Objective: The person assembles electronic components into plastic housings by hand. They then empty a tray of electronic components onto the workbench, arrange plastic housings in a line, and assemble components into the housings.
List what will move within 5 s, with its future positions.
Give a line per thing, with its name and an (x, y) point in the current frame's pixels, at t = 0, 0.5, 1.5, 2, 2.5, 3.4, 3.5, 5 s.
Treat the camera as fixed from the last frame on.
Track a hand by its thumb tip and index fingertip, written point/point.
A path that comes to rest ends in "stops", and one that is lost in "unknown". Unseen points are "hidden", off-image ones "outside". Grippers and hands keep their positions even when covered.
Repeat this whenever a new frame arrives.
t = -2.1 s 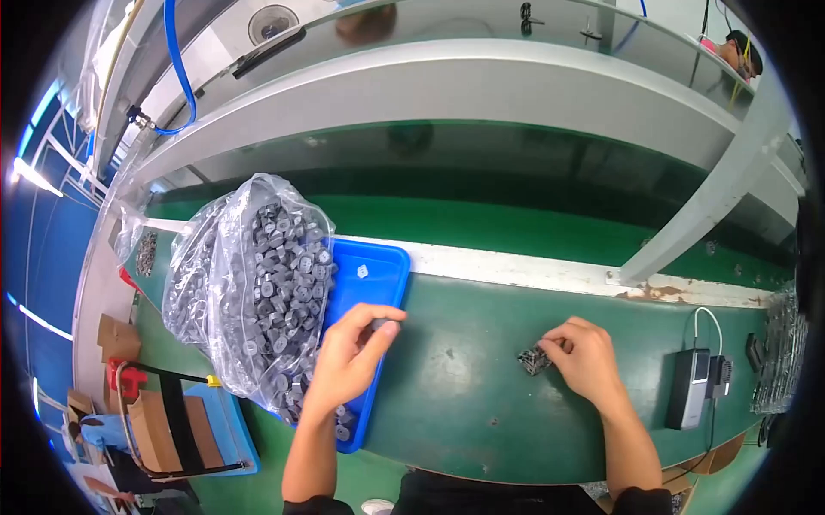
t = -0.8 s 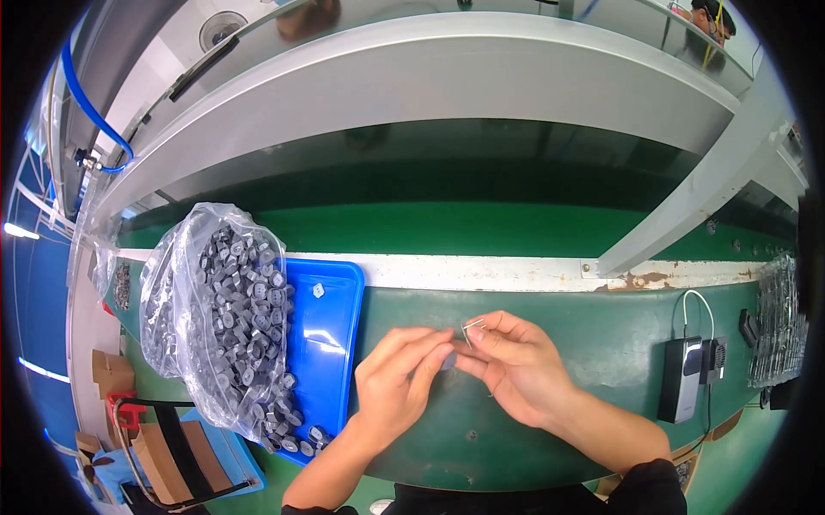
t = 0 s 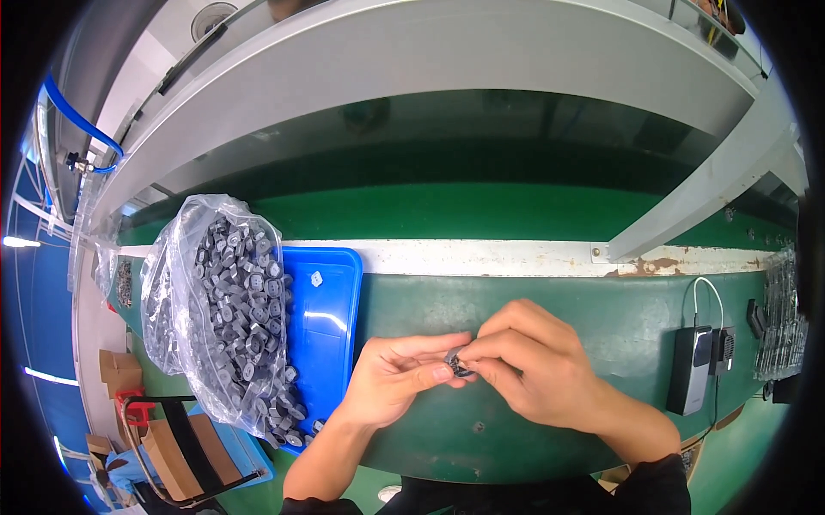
gray plastic housing: (455, 360) (455, 357) (525, 192) (543, 195) (543, 195) hidden hidden hidden
metal-pronged electronic component: (460, 366) (460, 362) (526, 191) (543, 192) (543, 192) hidden hidden hidden
gray plastic housing: hidden hidden hidden hidden (282, 428) (440, 360) (434, 354) (494, 390)
left hand: (446, 371)/(462, 337) (446, 369)/(457, 334) (299, 374)/(292, 362) (317, 448)/(322, 422) (295, 412)/(295, 404) (433, 378)/(431, 334) (422, 373)/(422, 333) (463, 385)/(502, 371)
right hand: (476, 360)/(477, 353) (484, 360)/(485, 356) (536, 188)/(539, 187) (526, 321)/(519, 311) (508, 357)/(500, 339) (443, 385)/(436, 357) (459, 366)/(454, 336) (511, 401)/(511, 390)

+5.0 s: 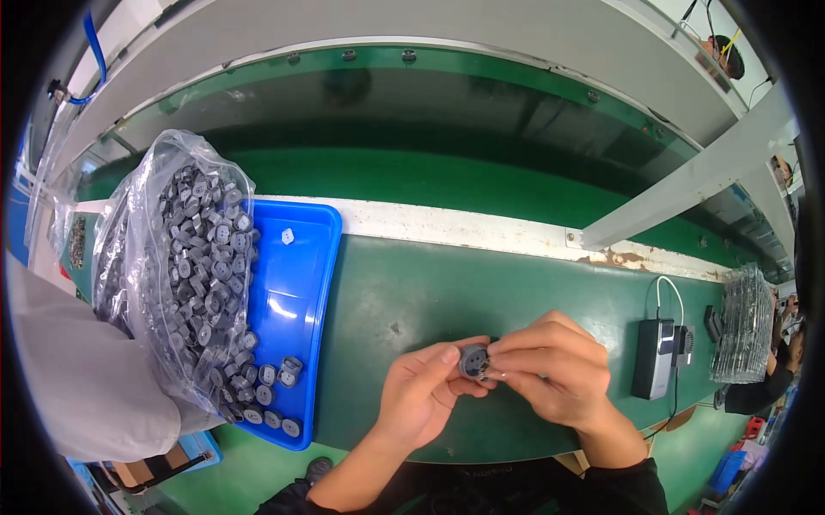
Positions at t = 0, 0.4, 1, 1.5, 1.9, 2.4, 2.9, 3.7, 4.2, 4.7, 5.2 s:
gray plastic housing: (473, 362) (477, 355) (513, 174) (549, 184) (549, 184) (549, 184) (549, 184) (549, 184) (549, 184) (549, 184) hidden
metal-pronged electronic component: (487, 368) (478, 360) (515, 173) (550, 181) (550, 181) (550, 181) (550, 181) (550, 181) (550, 181) (550, 181) hidden
gray plastic housing: hidden hidden hidden hidden hidden (397, 373) (415, 366) (495, 173) (677, 226) stops
metal-pronged electronic component: hidden hidden (512, 342) (521, 341) (453, 367) (410, 382) (419, 363) (494, 171) (677, 225) stops
gray plastic housing: hidden hidden (290, 372) (294, 358) (295, 348) (397, 335) (405, 332) (353, 351) (368, 358) (440, 364) (463, 365)
metal-pronged electronic component: hidden hidden hidden hidden hidden hidden hidden hidden hidden (493, 361) (474, 365)
left hand: (444, 354)/(482, 342) (453, 348)/(470, 353) (279, 385)/(268, 362) (300, 371)/(290, 341) (301, 360)/(286, 339) (417, 368)/(370, 379) (427, 361)/(394, 380) (364, 350)/(358, 328) (359, 369)/(361, 337) (432, 380)/(431, 342) (450, 385)/(446, 347)
right hand: (497, 370)/(502, 355) (481, 362)/(483, 340) (520, 172)/(520, 170) (527, 351)/(511, 348) (465, 367)/(454, 362) (414, 382)/(421, 368) (414, 368)/(426, 355) (493, 173)/(496, 167) (474, 367)/(469, 345) (488, 360)/(485, 351) (469, 364)/(476, 348)

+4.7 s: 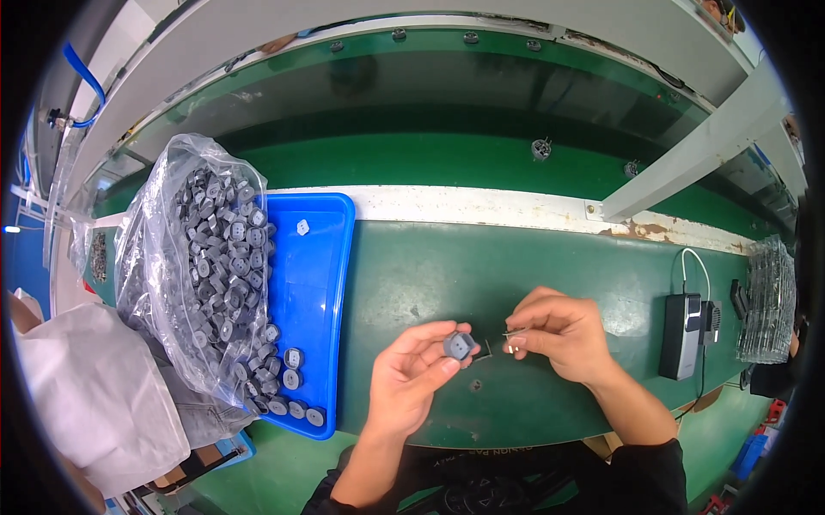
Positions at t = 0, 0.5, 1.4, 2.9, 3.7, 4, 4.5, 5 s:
gray plastic housing: (458, 345) (481, 345) (510, 162) (646, 170) (646, 170) hidden hidden hidden
metal-pronged electronic component: (513, 341) (490, 345) (511, 159) (645, 168) (645, 168) hidden hidden hidden
gray plastic housing: hidden hidden hidden (344, 340) (482, 339) (481, 283) (545, 142) (545, 142)
metal-pronged electronic component: hidden hidden (496, 346) (499, 344) (489, 338) (484, 280) (545, 139) (545, 139)
gray plastic housing: hidden hidden hidden hidden (462, 354) (428, 359) (320, 393) (376, 379)
left hand: (454, 362)/(452, 323) (473, 367)/(467, 328) (276, 380)/(262, 365) (353, 357)/(341, 311) (489, 350)/(488, 318) (457, 355)/(437, 336) (318, 407)/(316, 375) (388, 399)/(368, 360)
right hand: (511, 340)/(508, 330) (491, 344)/(496, 327) (514, 157)/(515, 151) (506, 344)/(503, 329) (490, 344)/(491, 331) (483, 288)/(483, 268) (534, 147)/(541, 120) (474, 369)/(472, 360)

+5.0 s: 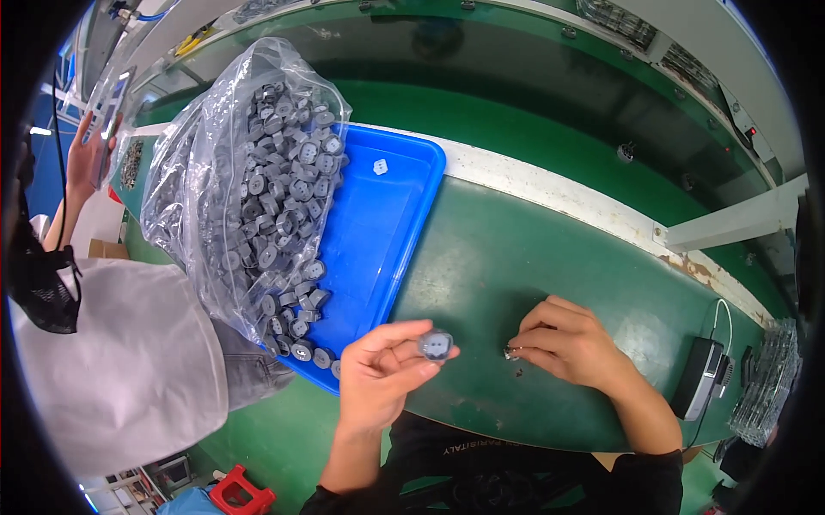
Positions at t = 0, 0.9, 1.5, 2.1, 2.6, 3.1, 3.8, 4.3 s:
gray plastic housing: (436, 345) (521, 345) (553, 120) (620, 155) hidden hidden hidden hidden
metal-pronged electronic component: (512, 353) (520, 345) (552, 118) (621, 155) hidden hidden hidden hidden
clear plastic component tray: (771, 382) (771, 382) (771, 382) (771, 382) (771, 382) (766, 380) (765, 383) (767, 399)
left hand: (433, 368)/(424, 323) (503, 365)/(506, 324) (538, 116)/(532, 109) (613, 202)/(626, 181) (686, 362)/(701, 358) (775, 369)/(769, 345) unknown
right hand: (518, 356)/(520, 347) (524, 345)/(528, 338) (541, 374)/(561, 350) (582, 357)/(594, 353) (734, 459)/(739, 455) unknown

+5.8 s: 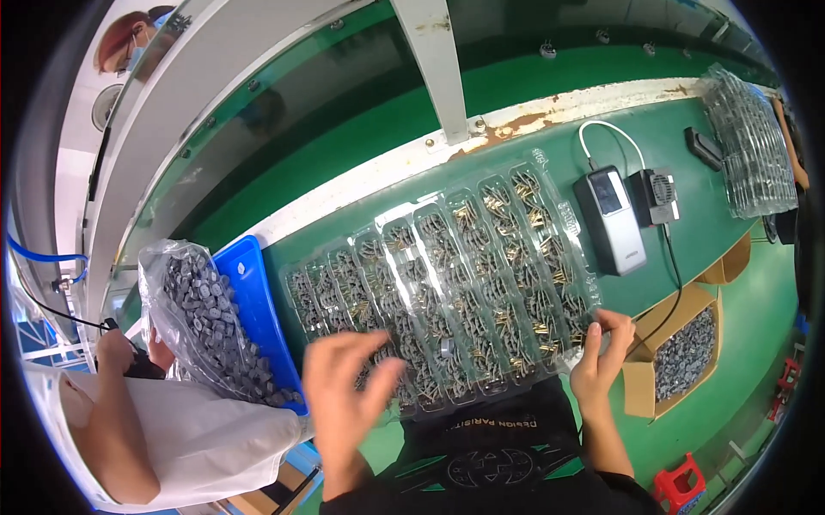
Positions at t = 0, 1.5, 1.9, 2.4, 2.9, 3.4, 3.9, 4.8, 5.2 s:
gray plastic housing: (446, 348) (411, 368) (366, 356) (380, 357) (387, 353) (418, 285) (397, 125) stops
metal-pronged electronic component: hidden (408, 389) (430, 345) (373, 369) (383, 361) (422, 287) (397, 122) stops
clear plastic component tray: (445, 294) (445, 289) (445, 289) (445, 289) (445, 289) (445, 289) (458, 277) (455, 281) (474, 338)
left hand: (385, 360)/(363, 329) (418, 376)/(415, 342) (374, 370)/(371, 341) (393, 365)/(388, 322) (405, 362)/(395, 321) (388, 279)/(385, 256) (339, 141)/(327, 134) (363, 407)/(343, 393) (370, 456)/(328, 440)
right hand: (593, 327)/(598, 316) (441, 373)/(438, 358) (454, 348)/(449, 337) (414, 352)/(420, 340) (415, 344)/(418, 338) (463, 347)/(444, 309) (596, 348)/(601, 329) (592, 342)/(612, 308) (620, 392)/(659, 350)

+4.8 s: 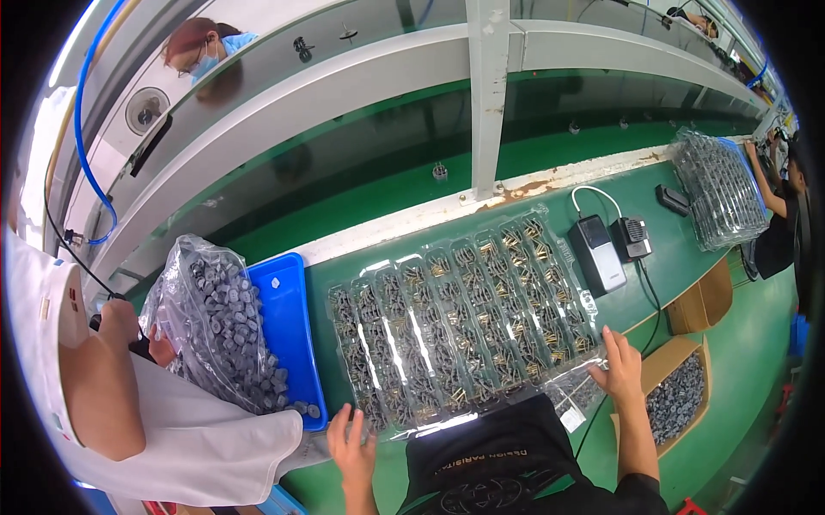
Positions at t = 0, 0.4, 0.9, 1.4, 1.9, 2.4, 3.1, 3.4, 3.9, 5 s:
clear plastic component tray: (464, 324) (483, 368) (487, 404) (506, 427) (500, 434) (492, 441) (486, 434) (486, 379) (466, 293) (446, 271)
left hand: (370, 432)/(357, 412) (382, 471)/(342, 449) (324, 511)/(302, 486) outside/(266, 513) (292, 514)/(262, 484) (302, 504)/(280, 463) (361, 403)/(330, 372) (351, 387)/(333, 362) (324, 378)/(322, 354) (345, 356)/(318, 323)
right hand: (589, 365)/(605, 328) (622, 385)/(649, 348) (659, 402)/(679, 366) (686, 398)/(699, 383) (696, 422)/(696, 346) (680, 386)/(651, 330) (614, 339)/(599, 317) (613, 325)/(605, 299) (576, 302)/(604, 268) (571, 271)/(598, 243)

